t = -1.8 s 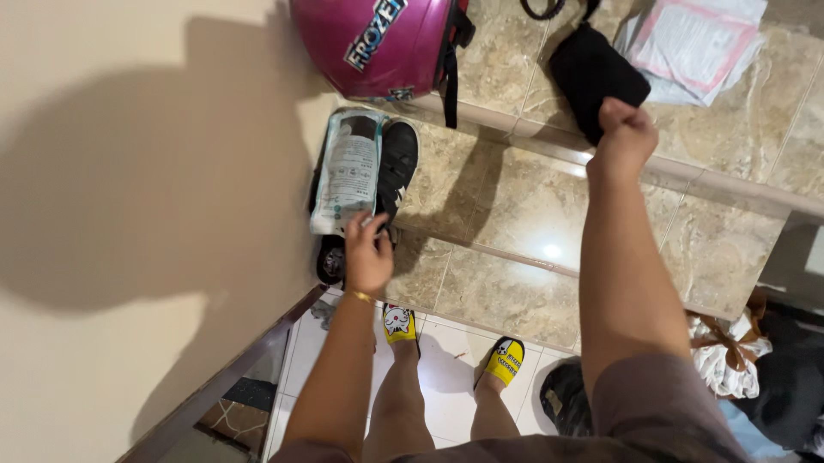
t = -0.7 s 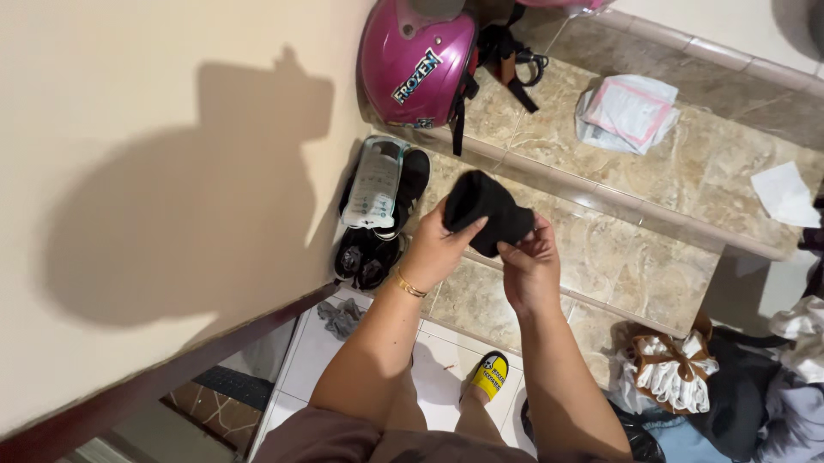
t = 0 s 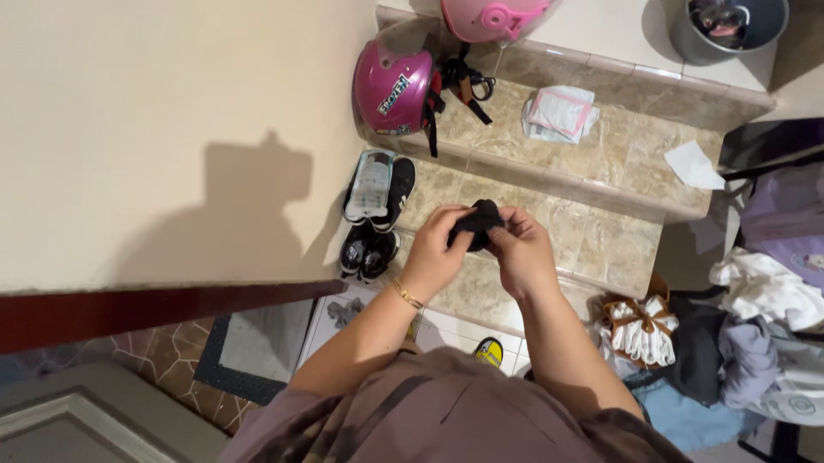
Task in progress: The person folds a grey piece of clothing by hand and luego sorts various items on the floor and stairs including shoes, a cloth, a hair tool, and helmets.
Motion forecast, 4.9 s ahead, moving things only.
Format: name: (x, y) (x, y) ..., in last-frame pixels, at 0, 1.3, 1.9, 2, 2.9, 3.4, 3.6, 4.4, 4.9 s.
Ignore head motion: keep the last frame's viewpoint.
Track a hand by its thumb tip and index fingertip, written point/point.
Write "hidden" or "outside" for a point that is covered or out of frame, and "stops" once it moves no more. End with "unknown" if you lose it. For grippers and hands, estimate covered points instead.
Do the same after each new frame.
black folded cloth: (478, 225) (436, 253) (375, 254) (374, 251) (414, 218) (395, 220) (386, 213) hidden hidden
pale blue wipes pack: (371, 185) (371, 185) (371, 185) (371, 185) (372, 185) (363, 168) (362, 166) (367, 184) (364, 175)
left hand: (470, 234)/(470, 212) (416, 269)/(424, 255) (369, 245)/(366, 223) (360, 231)/(363, 217) (362, 206)/(364, 214) (351, 179)/(359, 172) (346, 179)/(355, 168) (352, 211)/(353, 212) (369, 207)/(373, 204)
right hand: (491, 224)/(490, 216) (466, 257)/(459, 230) (382, 259)/(384, 236) (378, 257)/(383, 232) (417, 216)/(430, 215) (407, 223)/(413, 221) (394, 219)/(397, 208) (411, 166)/(411, 167) (416, 85)/(420, 96)

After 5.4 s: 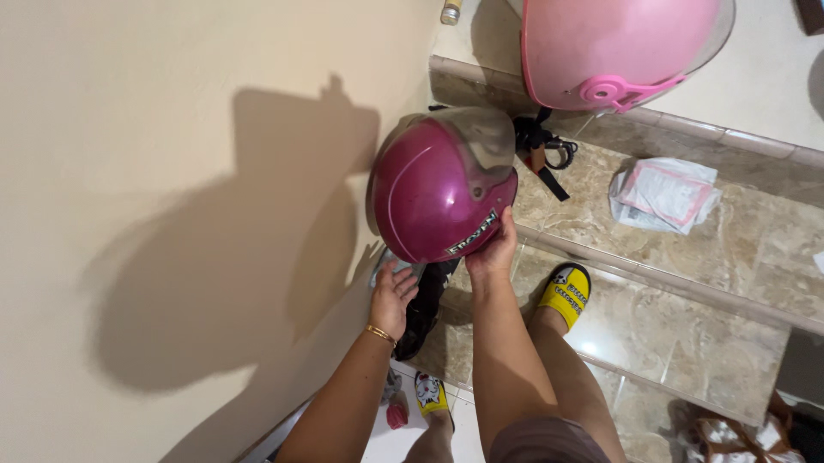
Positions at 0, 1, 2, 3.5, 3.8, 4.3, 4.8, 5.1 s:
magenta Frozen helmet: (440, 186) (421, 287) (437, 223) (447, 144) (447, 150) (456, 150) (461, 150) (464, 151)
black corded hair straightener: (534, 136) (534, 136) (550, 173) (578, 308) (573, 306) (564, 324) stops
left hand: (384, 266)/(398, 261) (375, 281)/(404, 270) (403, 218)/(430, 209) (402, 176)/(414, 164) (397, 185)/(411, 175) (423, 160)/(400, 159) (430, 179)/(401, 158) (425, 180)/(399, 169)
right hand: (511, 204)/(490, 193) (524, 209)/(530, 204) (575, 224)/(587, 223) (615, 368)/(635, 363) (614, 367)/(634, 359) (607, 378)/(626, 365) (605, 380)/(624, 375) (604, 371)/(624, 365)

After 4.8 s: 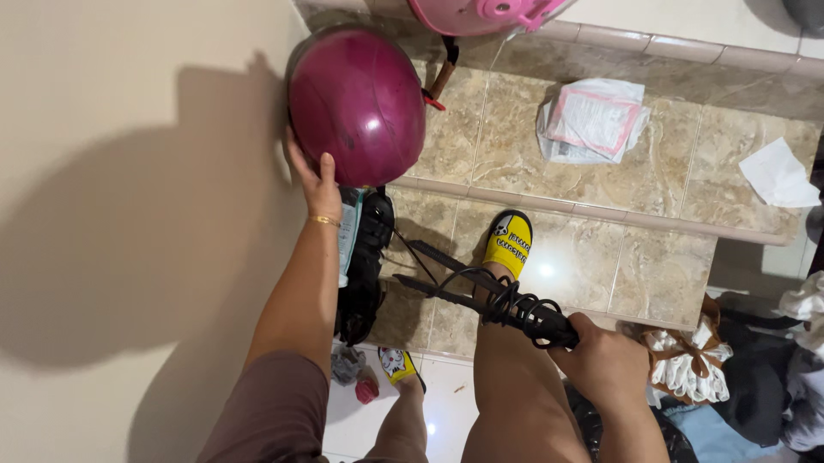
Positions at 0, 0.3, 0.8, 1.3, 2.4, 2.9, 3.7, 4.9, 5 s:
magenta Frozen helmet: (357, 107) (361, 108) (358, 124) stops
black corded hair straightener: (502, 304) (497, 305) (479, 320) outside (294, 428) outside outside outside outside
left hand: (329, 150)/(289, 129) (321, 152)/(292, 142) (389, 230)/(374, 201) (414, 433)/(402, 355) outside/(349, 454) outside/(281, 450) outside outside outside
right hand: (553, 342)/(571, 333) (550, 336)/(569, 327) (551, 342)/(566, 333) outside outside outside outside outside outside

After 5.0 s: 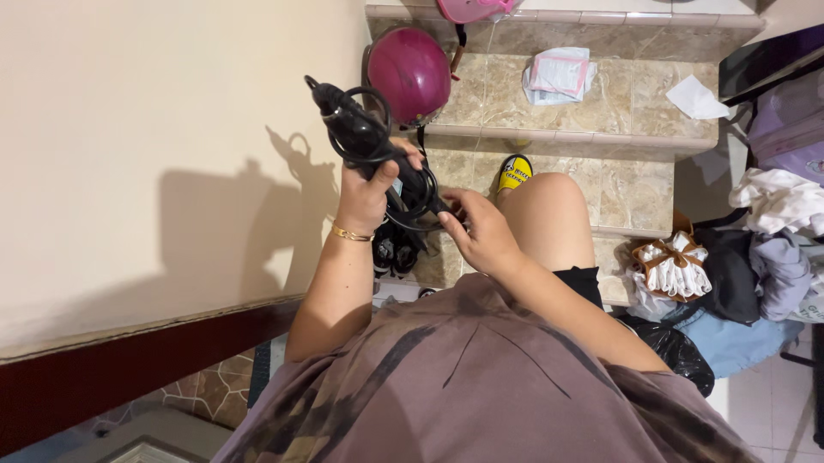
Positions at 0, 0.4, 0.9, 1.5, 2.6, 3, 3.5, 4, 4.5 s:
black corded hair straightener: (388, 163) (392, 166) (414, 172) (474, 144) (449, 159) (470, 192) (543, 174) (470, 158) (430, 181)
left hand: (399, 166)/(411, 151) (394, 165)/(401, 146) (416, 181)/(437, 155) (458, 242)/(468, 195) (421, 192)/(427, 175) (414, 172)/(421, 172) (375, 142)/(386, 162) (471, 200)/(486, 172) (448, 189)/(443, 176)
right hand: (442, 219)/(445, 196) (441, 235)/(457, 192) (440, 246)/(428, 229) (465, 210)/(463, 163) (443, 233)/(444, 190) (481, 246)/(467, 194) (537, 229)/(546, 164) (485, 234)/(496, 173) (469, 228)/(485, 178)

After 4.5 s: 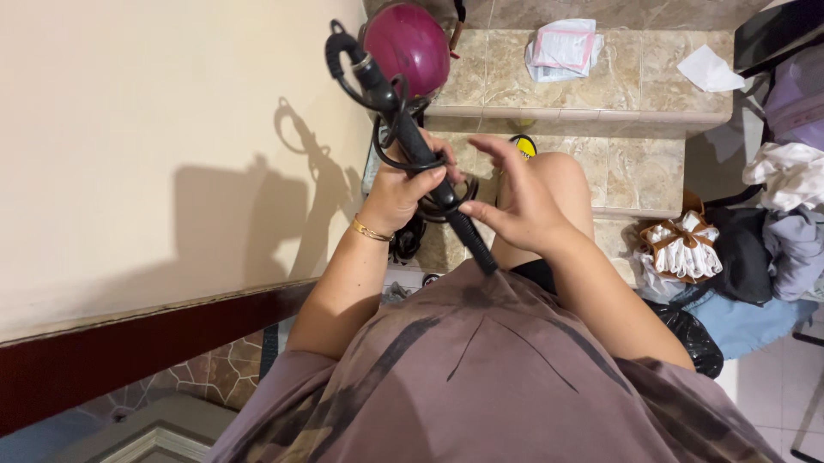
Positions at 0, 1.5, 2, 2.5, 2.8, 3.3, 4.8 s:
black corded hair straightener: (422, 161) (433, 177) (411, 170) (424, 164) (389, 191) (421, 165) (412, 181)
left hand: (441, 169)/(436, 155) (450, 193)/(450, 148) (418, 194)/(411, 161) (424, 191)/(416, 155) (408, 201)/(413, 167) (444, 175)/(427, 143) (428, 190)/(421, 170)
right hand: (463, 209)/(479, 156) (459, 203)/(457, 188) (573, 127)/(577, 132) (423, 208)/(429, 174) (482, 147)/(493, 155) (483, 182)/(489, 191) (487, 186)/(492, 186)

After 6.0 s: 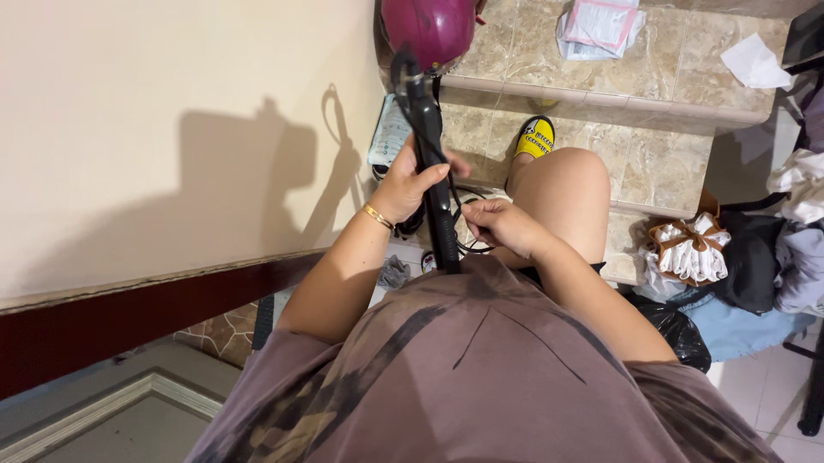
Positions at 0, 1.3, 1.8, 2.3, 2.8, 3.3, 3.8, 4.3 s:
black corded hair straightener: (433, 174) (393, 192) (432, 218) (418, 139) (458, 195) (426, 128) (441, 200) (439, 139)
left hand: (445, 168)/(441, 139) (422, 189)/(414, 196) (431, 244)/(423, 237) (433, 155)/(428, 154) (453, 227)/(451, 213) (435, 147)/(434, 141) (445, 213)/(449, 203) (444, 169)/(435, 159)
right hand: (464, 210)/(476, 232) (492, 162)/(484, 168) (471, 167)/(491, 171) (451, 167)/(448, 180) (523, 143)/(532, 151) (465, 190)/(466, 208) (517, 130)/(521, 151) (484, 206)/(478, 221)

